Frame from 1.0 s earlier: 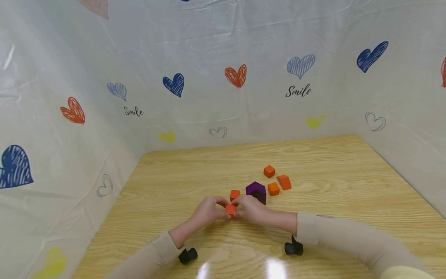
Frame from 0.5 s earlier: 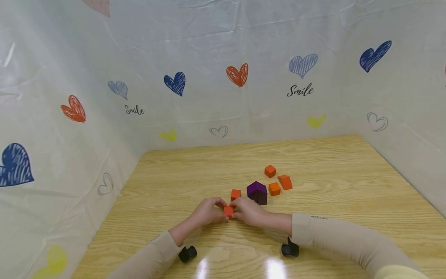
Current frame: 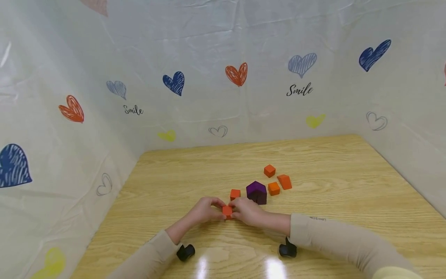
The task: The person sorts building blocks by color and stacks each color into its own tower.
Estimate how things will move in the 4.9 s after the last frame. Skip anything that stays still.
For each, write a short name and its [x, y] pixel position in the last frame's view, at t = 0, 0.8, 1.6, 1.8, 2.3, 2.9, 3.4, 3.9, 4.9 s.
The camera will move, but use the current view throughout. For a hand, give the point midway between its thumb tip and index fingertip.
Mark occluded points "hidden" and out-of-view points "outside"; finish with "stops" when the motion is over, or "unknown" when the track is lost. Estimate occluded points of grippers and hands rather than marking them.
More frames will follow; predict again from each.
red-orange cube block: [236, 195] [233, 195] [235, 208] [234, 208] [235, 209] [235, 209] [231, 206] stops
left hand: [224, 215] [222, 214] [221, 213] [222, 212] [222, 213] [223, 212] [219, 208] stops
right hand: [227, 214] [231, 201] [233, 213] [232, 213] [234, 211] [234, 210] [231, 206] stops

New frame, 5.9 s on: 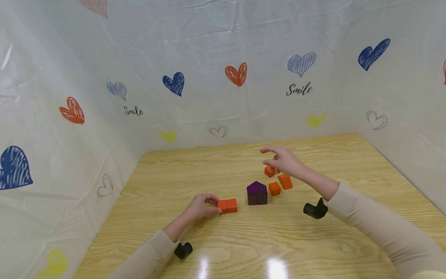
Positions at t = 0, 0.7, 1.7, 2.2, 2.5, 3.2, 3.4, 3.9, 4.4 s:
bright orange cube block: [275, 188] [274, 189] [277, 178] [265, 167] [255, 169] [228, 192] [225, 198] [225, 200] [222, 201]
right hand: [260, 159] [272, 186] [277, 178] [266, 167] [254, 170] [226, 193] [222, 200] [222, 202] [220, 204]

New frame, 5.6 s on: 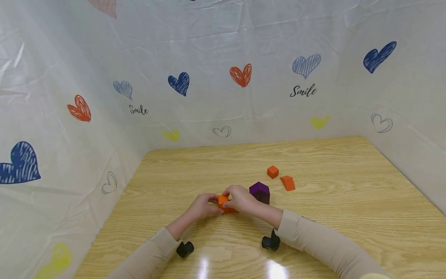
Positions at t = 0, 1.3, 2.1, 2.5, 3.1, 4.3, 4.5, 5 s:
right hand: [220, 203] [220, 203] [219, 203] [232, 177] [270, 165] [273, 172] [273, 172] [272, 166]

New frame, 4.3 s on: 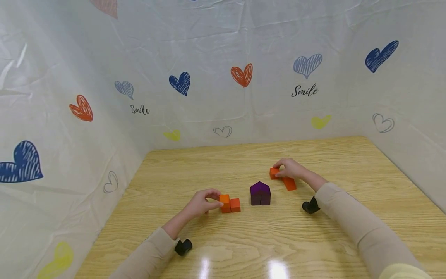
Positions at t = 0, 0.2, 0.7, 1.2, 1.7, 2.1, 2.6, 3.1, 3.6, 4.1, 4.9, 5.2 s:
red-orange cube block: [274, 173] [274, 173] [274, 166] [264, 162] [248, 175] [241, 185] [235, 198] stops
right hand: [274, 172] [274, 172] [273, 166] [263, 162] [247, 175] [239, 185] [232, 200] stops

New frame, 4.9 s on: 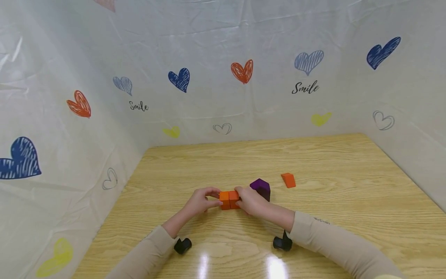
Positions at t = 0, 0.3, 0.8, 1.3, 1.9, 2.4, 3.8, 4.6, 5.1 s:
orange triangular block: [289, 180] [289, 180] [289, 180] [289, 180] [289, 180] [288, 182] [286, 181] [279, 163] [256, 167]
right hand: [233, 199] [233, 199] [232, 199] [235, 187] [273, 164] [285, 174] [288, 182] [280, 163] [257, 167]

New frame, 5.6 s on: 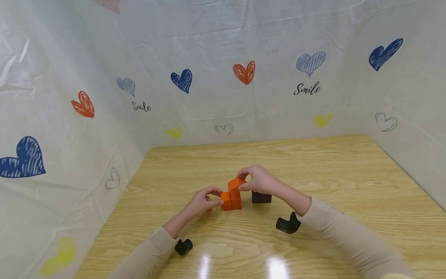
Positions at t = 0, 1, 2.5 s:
orange triangular block: [236, 184] [228, 194] [230, 193]
right hand: [236, 186] [226, 195] [233, 196]

